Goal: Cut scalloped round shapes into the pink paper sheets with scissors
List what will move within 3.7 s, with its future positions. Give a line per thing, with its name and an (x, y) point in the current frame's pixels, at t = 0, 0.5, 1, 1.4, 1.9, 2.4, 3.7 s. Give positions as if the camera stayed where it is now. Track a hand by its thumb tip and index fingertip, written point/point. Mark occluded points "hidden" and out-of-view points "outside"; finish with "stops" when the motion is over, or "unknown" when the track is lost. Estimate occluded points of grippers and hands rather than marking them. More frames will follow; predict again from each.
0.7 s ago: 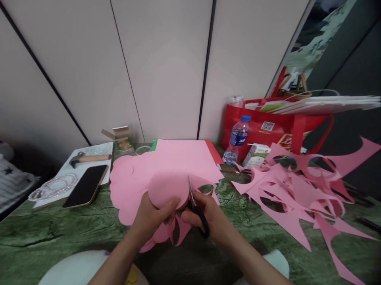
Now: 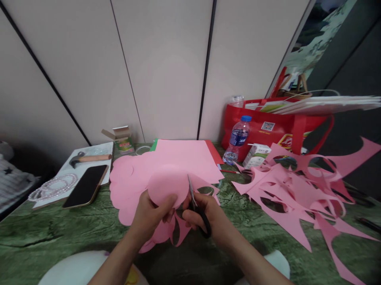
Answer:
pink paper circle: (168, 188) (167, 187) (170, 189) (169, 187) (168, 185) (167, 182) (168, 181)
left hand: (176, 195)/(170, 210) (174, 190)/(173, 211) (182, 198)/(170, 218) (178, 194)/(169, 217) stops
right hand: (180, 212)/(186, 212) (179, 214)/(186, 215) (177, 220)/(188, 213) (177, 216)/(184, 211) (180, 214)/(185, 211) stops

